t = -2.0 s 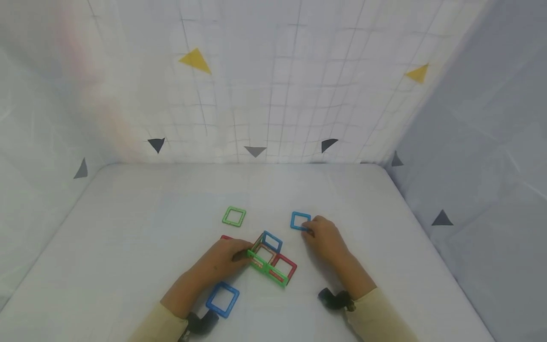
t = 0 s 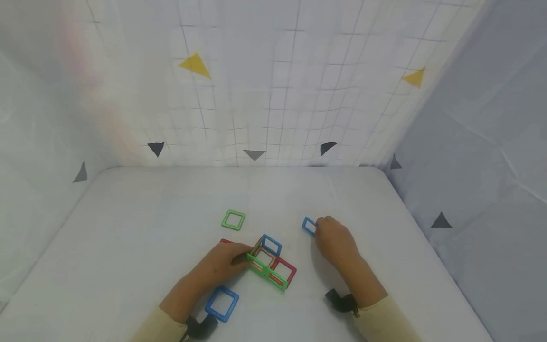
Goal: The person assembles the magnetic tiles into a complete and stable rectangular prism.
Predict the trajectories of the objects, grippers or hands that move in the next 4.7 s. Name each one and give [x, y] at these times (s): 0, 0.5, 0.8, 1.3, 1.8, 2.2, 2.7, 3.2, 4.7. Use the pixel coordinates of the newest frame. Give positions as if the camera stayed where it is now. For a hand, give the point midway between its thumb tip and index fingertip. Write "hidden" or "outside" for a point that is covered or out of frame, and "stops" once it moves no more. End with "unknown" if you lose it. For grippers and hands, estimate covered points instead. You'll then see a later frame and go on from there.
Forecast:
light blue square tile: [310, 227] [312, 234] [312, 241] [303, 249] [299, 257] [297, 259] [291, 259] [290, 259] [297, 260]
left hand: [258, 258] [258, 258] [259, 258] [259, 258] [259, 258] [259, 258] [259, 259] [260, 259] [271, 273]
right hand: [323, 230] [325, 239] [324, 245] [315, 252] [310, 259] [309, 262] [302, 261] [300, 257] [280, 238]

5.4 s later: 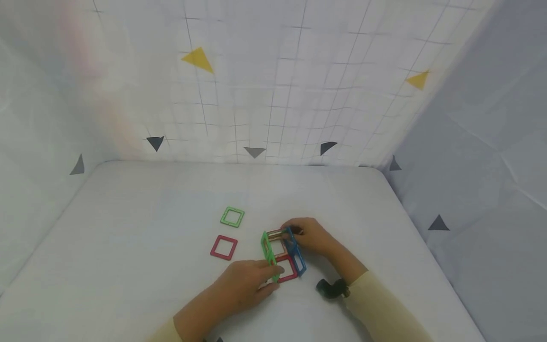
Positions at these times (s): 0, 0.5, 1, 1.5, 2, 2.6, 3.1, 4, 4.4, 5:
light blue square tile: [298, 260] [299, 262] [297, 262] [296, 262] [299, 273] [294, 275] [290, 276] [278, 274] [274, 275] [264, 272]
left hand: [287, 282] [285, 281] [287, 281] [285, 277] [284, 269] [279, 263] [282, 259] [277, 261] [278, 261] [271, 257]
right hand: [286, 234] [288, 236] [287, 235] [291, 236] [306, 243] [309, 246] [308, 249] [307, 258] [306, 264] [301, 266]

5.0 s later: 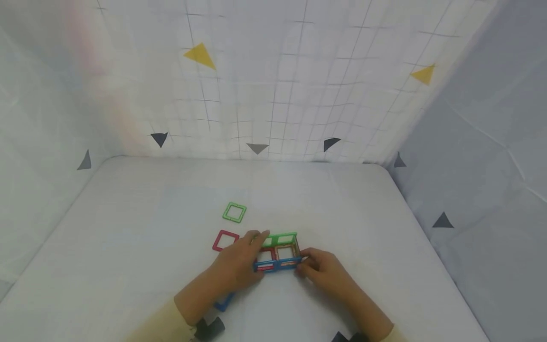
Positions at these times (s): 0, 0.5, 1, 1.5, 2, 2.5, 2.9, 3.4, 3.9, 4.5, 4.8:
dark blue square tile: [224, 302] [224, 302] [224, 302] [224, 302] [227, 292] [231, 286] [234, 273] [240, 265] [246, 260] [249, 258] [252, 257]
left hand: [272, 253] [273, 253] [273, 254] [266, 259] [234, 293] [236, 291] [244, 275] [250, 268] [256, 262] [258, 258] [259, 257]

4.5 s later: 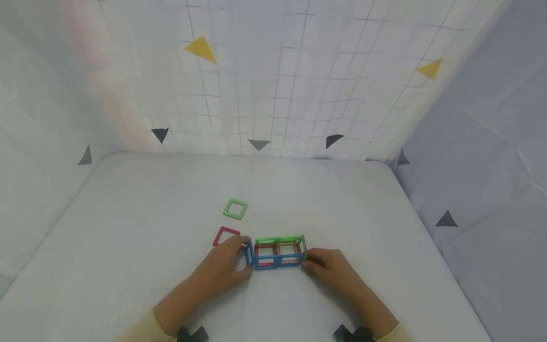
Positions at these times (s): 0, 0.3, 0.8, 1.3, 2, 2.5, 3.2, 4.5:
red square tile: [227, 237] [227, 237] [227, 237] [227, 237] [227, 239] [229, 238] [231, 237] [248, 242]

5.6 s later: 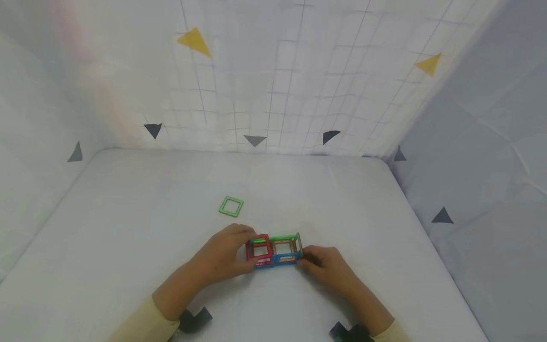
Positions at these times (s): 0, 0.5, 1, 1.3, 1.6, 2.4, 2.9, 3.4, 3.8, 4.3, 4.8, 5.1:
green square tile: [231, 206] [231, 206] [231, 206] [231, 206] [231, 206] [231, 206] [231, 206] [232, 206] [232, 206] [235, 207] [240, 207] [249, 209]
left hand: [264, 251] [267, 250] [268, 250] [264, 240] [257, 231] [235, 216] [235, 213] [236, 214] [236, 213] [237, 211] [242, 210] [250, 213]

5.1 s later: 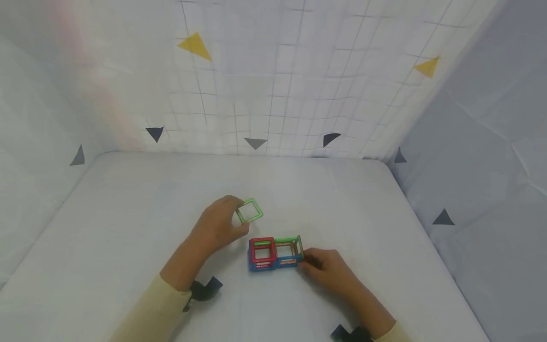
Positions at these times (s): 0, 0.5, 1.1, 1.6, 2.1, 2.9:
green square tile: [250, 212] [262, 225] [275, 242] [283, 246] [288, 248] [290, 249]
left hand: [251, 215] [264, 230] [277, 246] [283, 251] [288, 252] [291, 253]

